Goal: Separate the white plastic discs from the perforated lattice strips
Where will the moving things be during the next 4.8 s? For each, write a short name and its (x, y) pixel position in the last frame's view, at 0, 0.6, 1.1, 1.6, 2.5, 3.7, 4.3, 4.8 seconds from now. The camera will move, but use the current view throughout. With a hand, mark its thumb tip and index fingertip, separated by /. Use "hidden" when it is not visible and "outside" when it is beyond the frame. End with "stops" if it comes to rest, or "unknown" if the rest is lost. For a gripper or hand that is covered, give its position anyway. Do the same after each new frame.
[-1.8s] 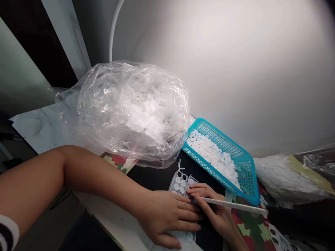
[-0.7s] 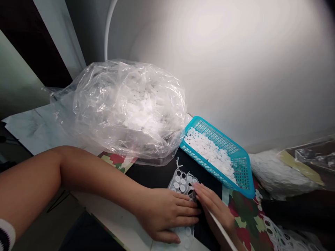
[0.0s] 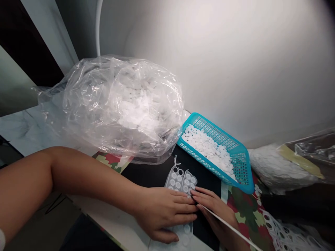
long flat white stick tool: (230, 227) (225, 230) (234, 223) (239, 226) (224, 231) (237, 226) (228, 228) (225, 231)
perforated lattice strip with white discs: (180, 190) (181, 191) (183, 194) (187, 193) (187, 193) (188, 194) (184, 189) (186, 190)
right hand: (200, 205)/(193, 198) (201, 204)/(192, 195) (208, 197)/(201, 188) (212, 199)/(205, 191) (201, 204)/(192, 196) (213, 198)/(205, 192) (193, 200)/(186, 194) (198, 196)/(189, 185)

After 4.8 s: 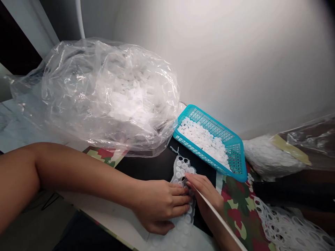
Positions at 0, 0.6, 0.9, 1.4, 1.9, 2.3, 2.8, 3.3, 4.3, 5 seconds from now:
long flat white stick tool: (219, 218) (216, 201) (215, 202) (228, 209) (214, 209) (222, 211) (215, 207) (216, 220) (223, 216) (224, 216)
perforated lattice strip with white discs: (181, 181) (178, 177) (177, 175) (180, 180) (177, 175) (180, 181) (178, 176) (177, 177) (178, 186) (180, 187)
left hand: (172, 227)/(190, 208) (173, 228)/(190, 212) (174, 233)/(192, 210) (174, 234)/(193, 209) (173, 235)/(192, 210) (175, 232)/(194, 208) (172, 245)/(194, 221) stops
right hand: (193, 187)/(185, 177) (185, 185)/(178, 181) (185, 185)/(177, 181) (194, 182)/(187, 174) (184, 186)/(176, 180) (192, 181)/(185, 172) (183, 194)/(176, 190) (182, 195)/(174, 189) (189, 196)/(181, 192) (195, 195)/(187, 190)

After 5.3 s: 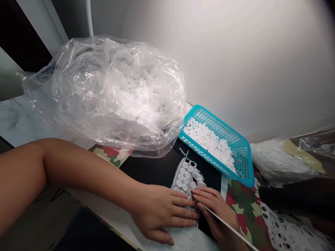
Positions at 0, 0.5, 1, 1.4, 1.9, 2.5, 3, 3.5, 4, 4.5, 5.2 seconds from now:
long flat white stick tool: (228, 226) (221, 233) (232, 225) (229, 228) (226, 230) (240, 227) (229, 231) (230, 234) (236, 233) (241, 236) (218, 244)
perforated lattice strip with white discs: (185, 190) (186, 191) (187, 192) (187, 193) (187, 193) (187, 193) (188, 194) (187, 193) (187, 194) (188, 196) (187, 197)
right hand: (202, 206)/(194, 199) (207, 203)/(197, 195) (207, 206)/(203, 195) (202, 209)/(197, 204) (202, 208)/(193, 202) (210, 207)/(201, 200) (208, 211)/(199, 204) (207, 211)/(199, 205) (213, 205)/(204, 196) (208, 217)/(200, 214) (204, 217)/(198, 211)

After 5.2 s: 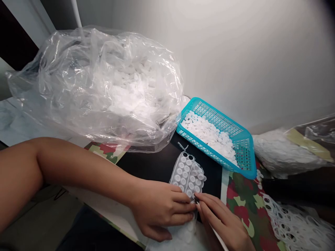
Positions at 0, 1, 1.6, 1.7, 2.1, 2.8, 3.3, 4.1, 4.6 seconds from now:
long flat white stick tool: (218, 236) (223, 233) (233, 221) (232, 221) (236, 228) (224, 224) (241, 224) (212, 225) (240, 223)
left hand: (171, 240)/(193, 215) (171, 241)/(193, 216) (171, 241)/(193, 215) (171, 241)/(193, 214) (176, 225)/(194, 205) (177, 224)/(193, 206) (174, 226)/(193, 206) (177, 226)/(190, 208) (175, 227)/(193, 206)
right hand: (204, 210)/(197, 204) (202, 211)/(197, 208) (213, 202)/(206, 198) (213, 202)/(205, 198) (213, 206)/(206, 202) (200, 199)/(193, 195) (204, 195)/(197, 191) (194, 197)/(185, 188) (199, 195)/(194, 193)

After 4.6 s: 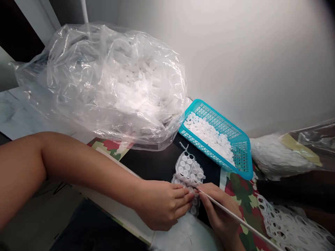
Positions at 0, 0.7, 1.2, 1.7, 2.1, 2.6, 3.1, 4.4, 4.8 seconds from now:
long flat white stick tool: (239, 220) (217, 216) (217, 217) (217, 216) (212, 218) (224, 219) (201, 225) (228, 220) (229, 222)
perforated lattice strip with white discs: (189, 188) (185, 180) (184, 180) (184, 180) (185, 184) (183, 185) (185, 180) (187, 195) (187, 193)
left hand: (175, 223)/(193, 204) (177, 222)/(191, 205) (173, 225)/(190, 207) (178, 222)/(190, 205) (176, 224)/(191, 205) (178, 218)/(179, 211) (177, 215)/(181, 210) (176, 218)/(182, 212) (176, 220)/(187, 209)
right hand: (199, 193)/(195, 191) (189, 190)/(182, 184) (190, 189)/(183, 181) (190, 189)/(181, 184) (195, 189)/(186, 179) (190, 194)/(184, 192) (188, 196)/(180, 186) (204, 192)/(198, 184) (202, 202)/(196, 198)

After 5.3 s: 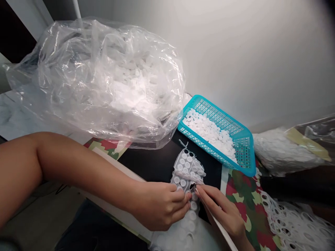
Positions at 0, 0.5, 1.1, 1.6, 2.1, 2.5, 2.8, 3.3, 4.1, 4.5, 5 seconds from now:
long flat white stick tool: (220, 227) (240, 222) (228, 221) (231, 225) (226, 222) (229, 221) (246, 225) (232, 225) (241, 227) (225, 226) (237, 223)
perforated lattice strip with white discs: (187, 192) (188, 191) (188, 192) (189, 192) (188, 193) (187, 194) (186, 199) (185, 199) (187, 197) stops
left hand: (174, 220)/(191, 205) (174, 222)/(192, 206) (174, 223)/(193, 206) (175, 223)/(194, 207) (175, 223)/(193, 206) (177, 216)/(192, 199) (179, 202)/(194, 191) (176, 215)/(194, 204) (173, 230)/(196, 204) stops
right hand: (204, 201)/(194, 191) (210, 202)/(204, 201) (213, 198)/(206, 190) (206, 204)/(200, 202) (208, 198)/(202, 193) (207, 194)/(200, 189) (212, 196)/(207, 194) (205, 200)/(199, 198) (206, 199)/(200, 199) (201, 197)/(194, 194) (203, 195)/(197, 194)

